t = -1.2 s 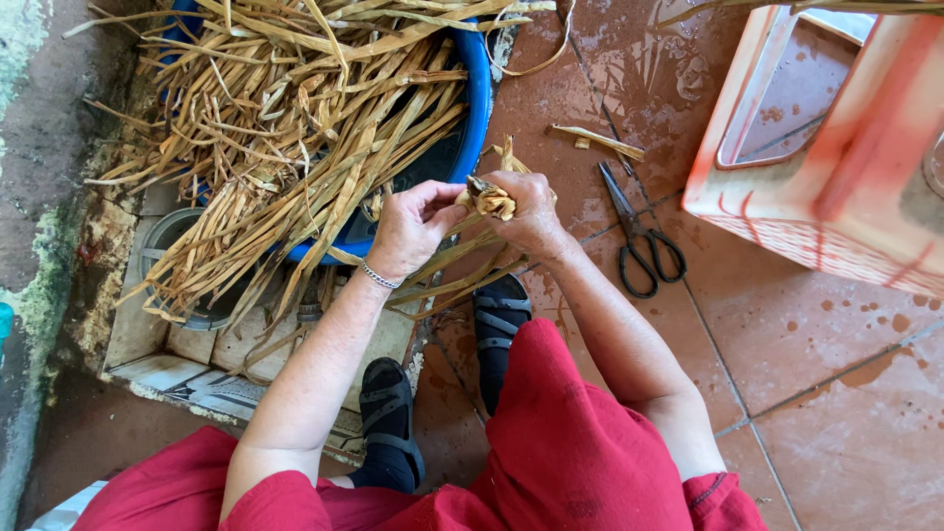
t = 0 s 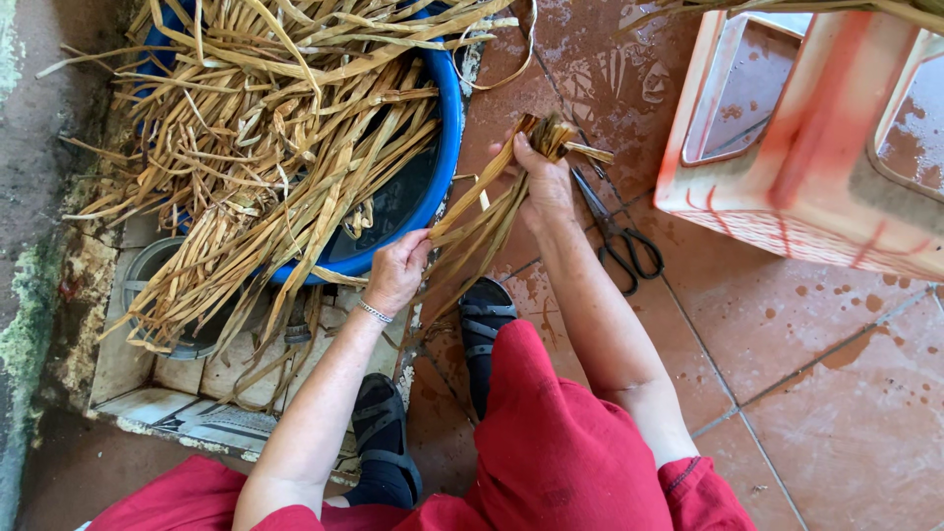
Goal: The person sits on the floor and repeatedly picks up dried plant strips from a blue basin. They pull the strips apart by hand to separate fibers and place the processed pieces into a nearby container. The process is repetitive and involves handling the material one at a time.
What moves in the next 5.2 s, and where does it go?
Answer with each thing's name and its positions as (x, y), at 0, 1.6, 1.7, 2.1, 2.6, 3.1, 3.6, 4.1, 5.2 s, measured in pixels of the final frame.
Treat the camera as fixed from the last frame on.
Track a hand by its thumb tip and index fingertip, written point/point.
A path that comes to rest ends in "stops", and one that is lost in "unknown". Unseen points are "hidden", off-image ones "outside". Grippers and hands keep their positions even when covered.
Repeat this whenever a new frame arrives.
bundle of dried plant strips: (499, 209) (307, 103) (287, 130) (324, 163) (374, 226) (378, 225) (404, 176) (358, 208) (385, 145)
left hand: (434, 245)/(433, 227) (145, 251)/(121, 237) (188, 262)/(152, 231) (298, 226)/(281, 203) (370, 215)/(357, 190) (372, 256)/(356, 217) (391, 205)/(375, 186) (357, 226)/(338, 188) (398, 184)/(338, 85)

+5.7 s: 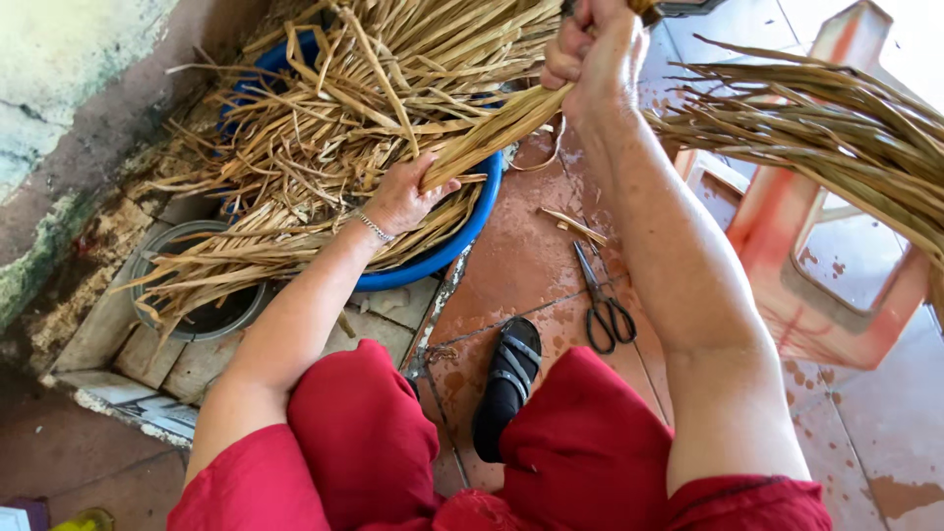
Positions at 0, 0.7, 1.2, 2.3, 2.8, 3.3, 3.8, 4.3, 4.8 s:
bundle of dried plant strips: (487, 136) (477, 153) (529, 165) (766, 159) hidden hidden hidden hidden hidden
dried tan plant strip: hidden hidden hidden hidden hidden hidden (438, 204) (479, 169) (486, 166)
left hand: (456, 182)/(446, 164) (385, 224)/(371, 213) (383, 224)/(369, 217) (565, 180)/(592, 152) (393, 207)/(390, 202) (411, 253)/(414, 227) (400, 222)/(399, 225) (443, 166)/(447, 157) (445, 150)/(449, 147)
right hand: outside/(589, 23) (654, 54)/(613, 78) (772, 91)/(709, 120) (807, 202)/(855, 202) (854, 217)/(858, 219) unknown

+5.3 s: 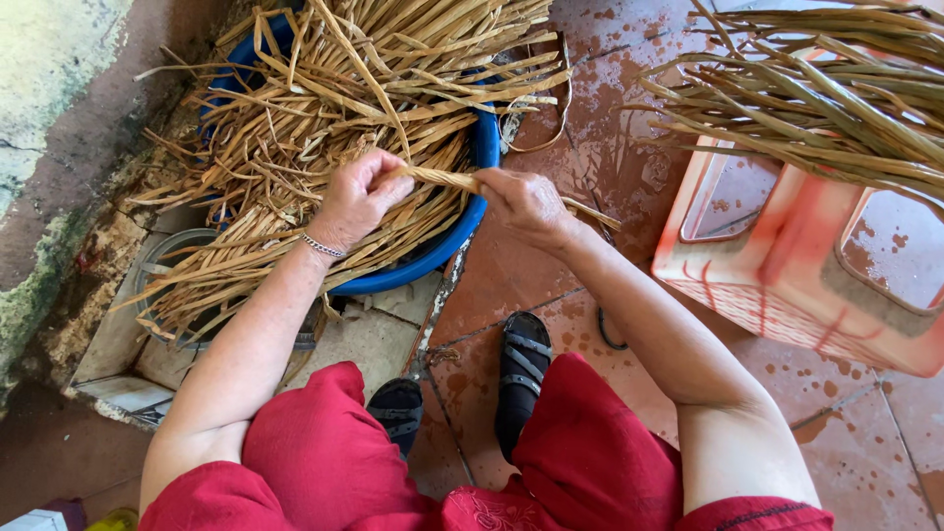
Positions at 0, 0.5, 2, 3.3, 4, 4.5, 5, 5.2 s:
dried tan plant strip: (440, 177) (457, 193) (459, 198) (448, 183) (458, 201) (454, 193) (461, 203) (461, 201)
left hand: (410, 185)/(406, 177) (426, 201)/(429, 217) (461, 211)/(459, 187) (416, 180)/(423, 164) (440, 212)/(440, 222) (439, 196)/(434, 190) (460, 214)/(464, 195) (462, 208)/(458, 195)
right hand: (482, 189)/(478, 182) (487, 177)/(485, 183) (467, 197)/(469, 194) (487, 200)/(476, 183) (482, 193)/(476, 185) (478, 198)/(477, 194) (476, 205)/(475, 196) (473, 206)/(473, 199)

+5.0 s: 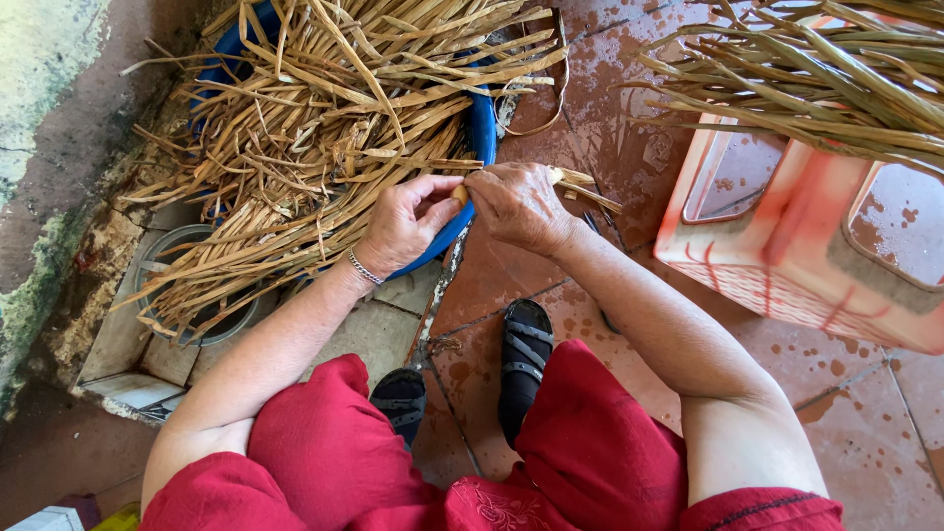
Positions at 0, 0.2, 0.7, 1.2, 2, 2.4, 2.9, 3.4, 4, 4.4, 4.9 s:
dried tan plant strip: (459, 193) (459, 191) (446, 168) (472, 200) (525, 167) (463, 193) (459, 204) (522, 169) (565, 166) (547, 180) (501, 195)
left hand: (458, 204)/(461, 185) (460, 198)/(456, 185) (437, 169)/(437, 167) (459, 208)/(466, 197) (444, 243)/(447, 251) (450, 192)/(463, 190) (484, 148)/(490, 178) (495, 207)/(495, 233) (438, 269)/(432, 295) (376, 301)/(370, 309) (398, 235)/(398, 219)
right hand: (475, 195)/(473, 185) (471, 196)/(471, 189) (469, 180)/(467, 168) (535, 123)/(524, 142) (612, 82)/(590, 83) (494, 113)/(473, 104) (504, 90)/(486, 103) (630, 23)/(618, 23) outside unknown

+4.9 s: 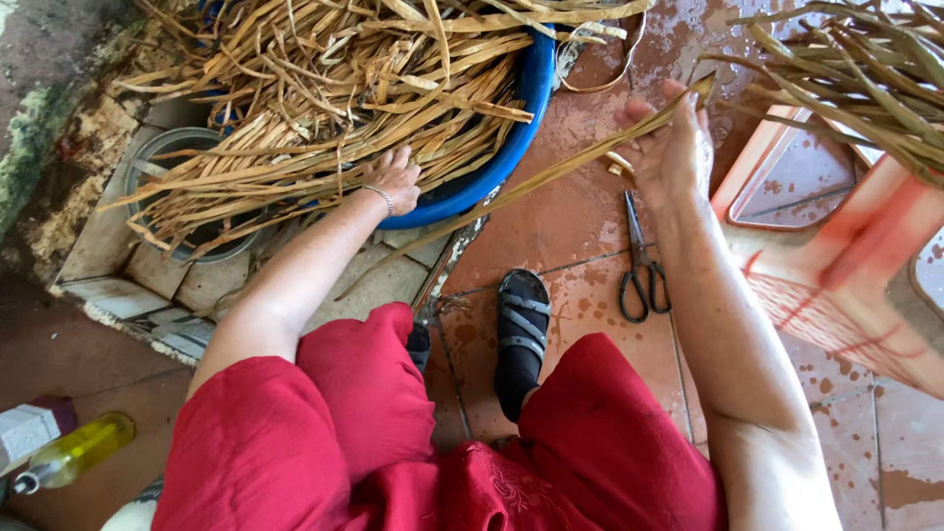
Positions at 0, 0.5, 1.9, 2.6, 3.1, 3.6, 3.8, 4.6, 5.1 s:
dried tan plant strip: (546, 174) (535, 215) (558, 126) (577, 121) (580, 119) (588, 159) (604, 158) (546, 223) (545, 212)
dried tan plant strip: hidden (435, 136) (533, 148) (595, 155) (579, 166) (593, 177) (610, 173) (548, 231) (547, 218)
dried tan plant strip: hidden hidden hidden hidden hidden hidden hidden (463, 143) (514, 168)
left hand: (414, 190)/(416, 171) (406, 146)/(406, 152) (537, 138)/(535, 170) (544, 201)/(526, 229) (482, 236)/(467, 262) (388, 243)/(403, 228) (420, 192)/(434, 168) (440, 153)/(452, 137) (459, 212)/(476, 178)
right hand: (692, 96)/(667, 87) (579, 125)/(564, 138) (569, 101)/(547, 102) (759, 39)/(748, 29) (781, 33)/(774, 30) (751, 74)/(727, 71) (720, 88)/(696, 86) (549, 144)/(534, 153) (583, 104)/(575, 111)

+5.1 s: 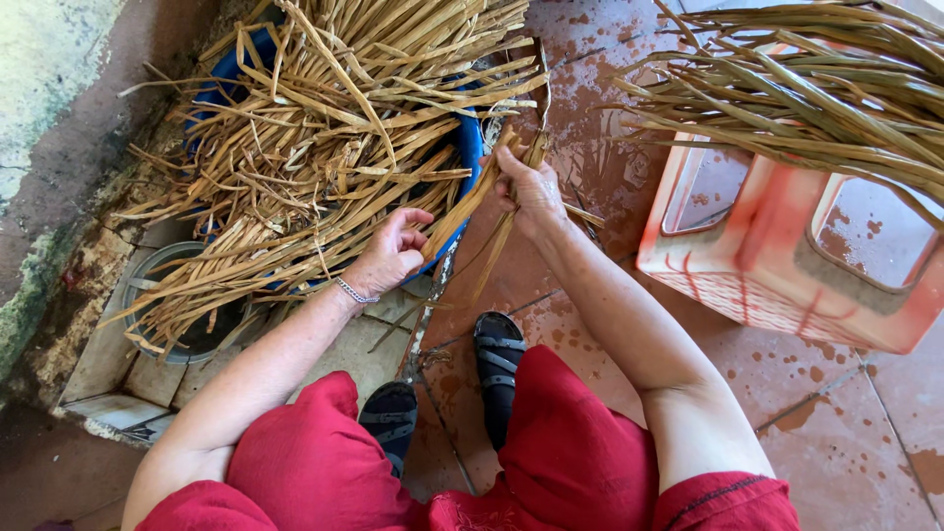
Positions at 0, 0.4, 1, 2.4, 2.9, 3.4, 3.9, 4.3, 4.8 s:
dried tan plant strip: (496, 243) (484, 259) (476, 260) (490, 238) (505, 253) (489, 251) (493, 253) (475, 252) (464, 251)
dried tan plant strip: (499, 248) (487, 264) (479, 264) (498, 240) (512, 256) (504, 253) (508, 256) (479, 255) (467, 253)
dried tan plant strip: (460, 211) (435, 217) (433, 210) (448, 189) (433, 184) (425, 185) (421, 187) (434, 205) (438, 206)
left hand: (421, 257)/(431, 226) (450, 193)/(456, 198) (444, 176)/(458, 193) (436, 210)/(439, 220) (408, 190)/(408, 185) (397, 180)/(398, 176) (403, 193)/(397, 181) (420, 212)/(417, 213) (442, 219)/(443, 193)
right hand: (504, 149)/(500, 156) (460, 180)/(458, 188) (457, 163)/(445, 167) (489, 134)/(486, 145) (470, 172)/(460, 171) (459, 184)/(461, 195) (451, 194)/(443, 190) (454, 197)/(452, 198) (450, 207)/(447, 195)

